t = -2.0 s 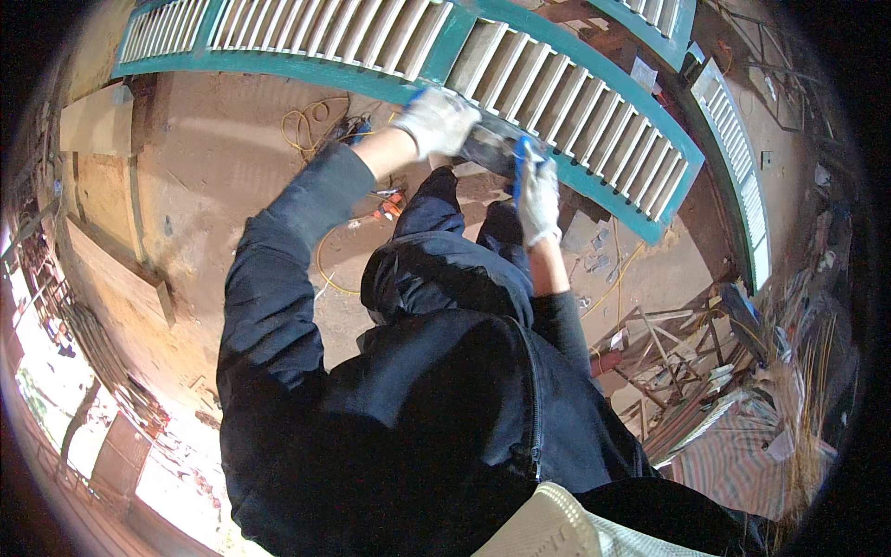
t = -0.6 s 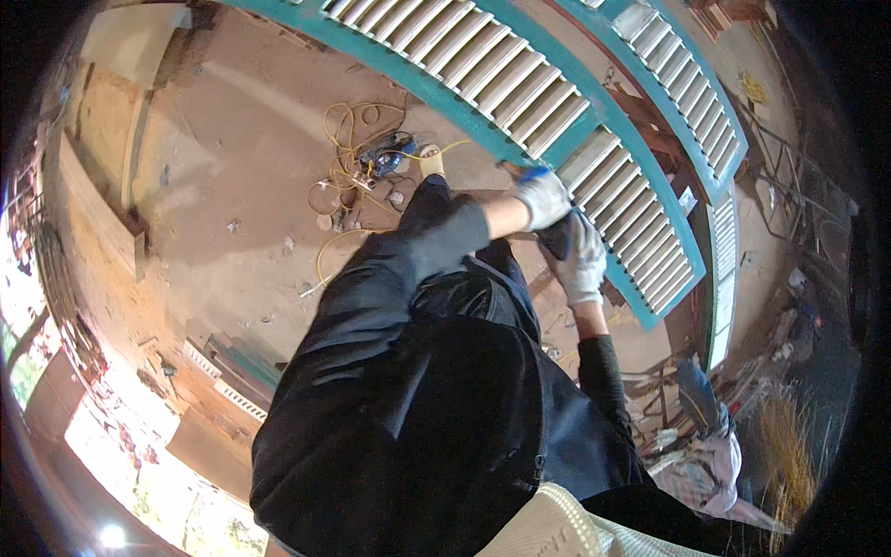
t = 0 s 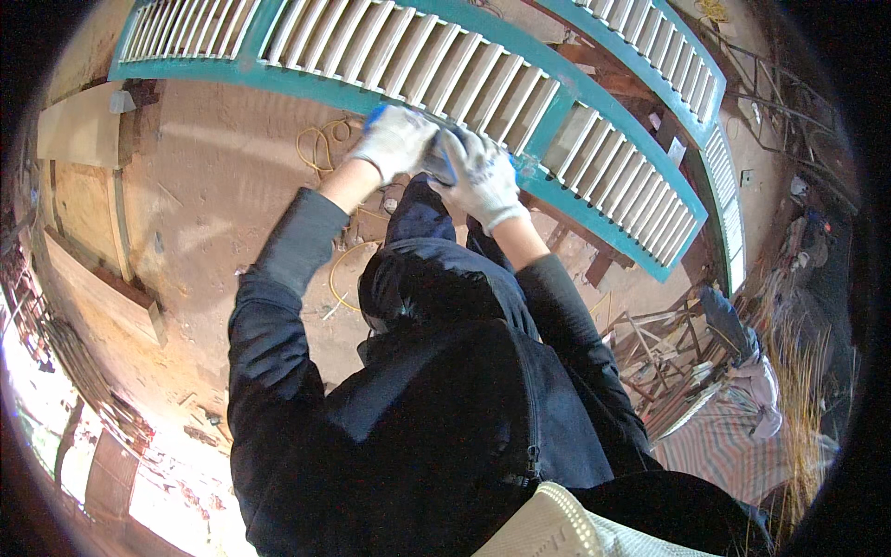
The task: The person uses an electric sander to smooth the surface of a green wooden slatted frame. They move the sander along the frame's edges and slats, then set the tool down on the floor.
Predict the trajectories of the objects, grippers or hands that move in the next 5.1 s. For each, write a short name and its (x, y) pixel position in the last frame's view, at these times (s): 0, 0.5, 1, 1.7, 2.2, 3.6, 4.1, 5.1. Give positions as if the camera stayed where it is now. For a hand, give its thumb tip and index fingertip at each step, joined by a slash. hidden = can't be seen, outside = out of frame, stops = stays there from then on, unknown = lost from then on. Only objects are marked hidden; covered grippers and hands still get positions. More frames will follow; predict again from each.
dark blue-grey electric sander: (437, 153) (508, 190) (455, 154) (529, 223) (519, 183) (280, 310) (246, 180) (245, 153)
red corded drill with sanding disc: hidden hidden (315, 72) (315, 72) (315, 72) (315, 72) (315, 72) (299, 90)
left hand: (423, 147)/(426, 134) (500, 179)/(507, 161) (438, 141)/(441, 133) (491, 227)/(490, 213) (496, 185)/(494, 168) (305, 327)/(297, 322) (271, 185)/(274, 185) (273, 168)/(281, 168)
right hand: (439, 182)/(449, 131) (504, 207)/(529, 164) (456, 177)/(476, 116) (531, 245)/(546, 193) (522, 200)/(537, 144) (371, 107)/(366, 66) (242, 132)/(241, 117) (296, 95)/(301, 84)

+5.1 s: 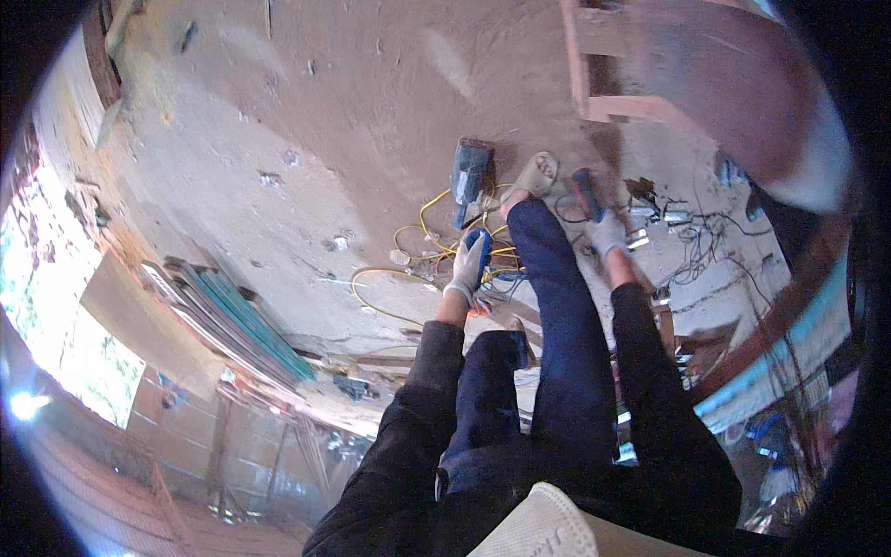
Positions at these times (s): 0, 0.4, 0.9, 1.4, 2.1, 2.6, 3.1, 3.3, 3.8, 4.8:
red corded drill with sanding disc: (588, 195) (456, 370) (130, 398) hidden hidden hidden hidden hidden hidden hidden
green wooden shutter with white slats: (780, 355) (780, 355) (780, 355) (780, 355) (780, 355) (688, 547) hidden hidden hidden hidden
left hand: (475, 232)/(475, 228) (436, 297)/(501, 302) (22, 303)/(82, 426) unknown
right hand: (587, 214)/(600, 206) (481, 489)/(515, 443) (424, 437)/(436, 292) (294, 116)/(337, 97) unknown

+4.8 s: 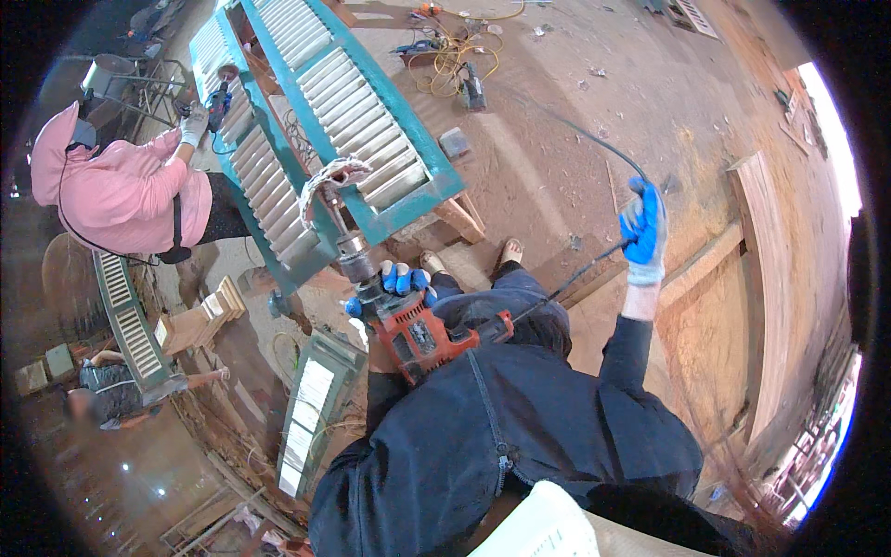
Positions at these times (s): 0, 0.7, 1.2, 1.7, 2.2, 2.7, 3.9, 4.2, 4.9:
red corded drill with sanding disc: (411, 331) (428, 286) (424, 264) (419, 257) (444, 260) (451, 262) (459, 260) (483, 237) (429, 253)
left hand: (350, 307)/(383, 288) (365, 251)/(400, 234) (374, 230)/(413, 217) (364, 231)/(395, 215) (428, 220)/(437, 217) (437, 223)/(441, 225) (441, 226)/(448, 225) (458, 209)/(467, 206) (414, 217)/(419, 217)
right hand: (650, 191)/(630, 182) (550, 271)/(573, 230) (484, 286)/(463, 263) (539, 267)/(549, 250) (540, 241)/(524, 249) (528, 245)/(516, 254) (528, 237)/(517, 246) (548, 205)/(539, 211) (502, 233)/(495, 240)

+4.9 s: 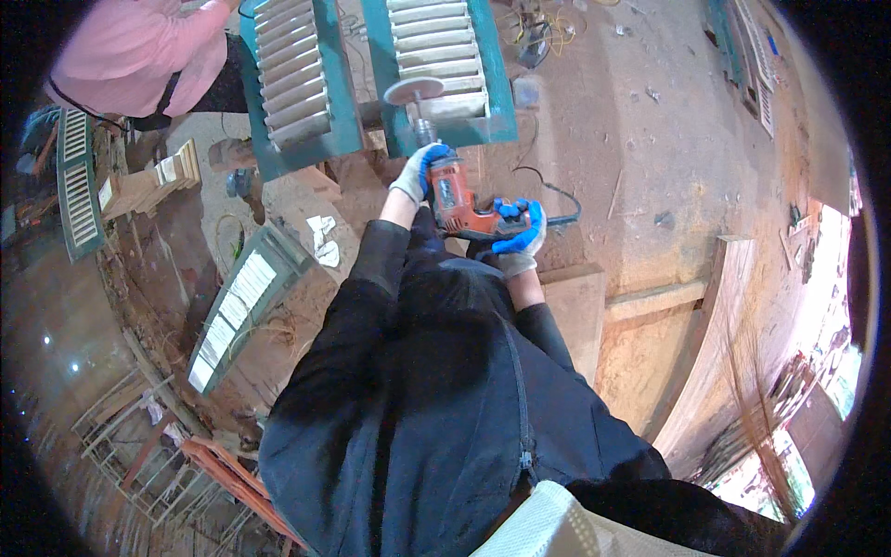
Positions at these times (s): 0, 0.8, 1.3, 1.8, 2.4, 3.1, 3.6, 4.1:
red corded drill with sanding disc: (450, 192) (491, 197) (473, 216) (459, 221) (491, 215) (450, 210) (430, 197) (502, 202)
left hand: (445, 147)/(449, 150) (487, 146)/(491, 149) (468, 168)/(469, 171) (458, 176)/(462, 178) (487, 167)/(491, 173) (445, 160)/(446, 165) (424, 153)/(428, 158) (499, 153)/(503, 159)
right hand: (536, 206)/(526, 210) (569, 223)/(555, 224) (553, 234)/(538, 237) (541, 237)/(524, 240) (561, 241)/(547, 242) (531, 228)/(515, 233) (518, 206)/(504, 210) (584, 224)/(568, 223)

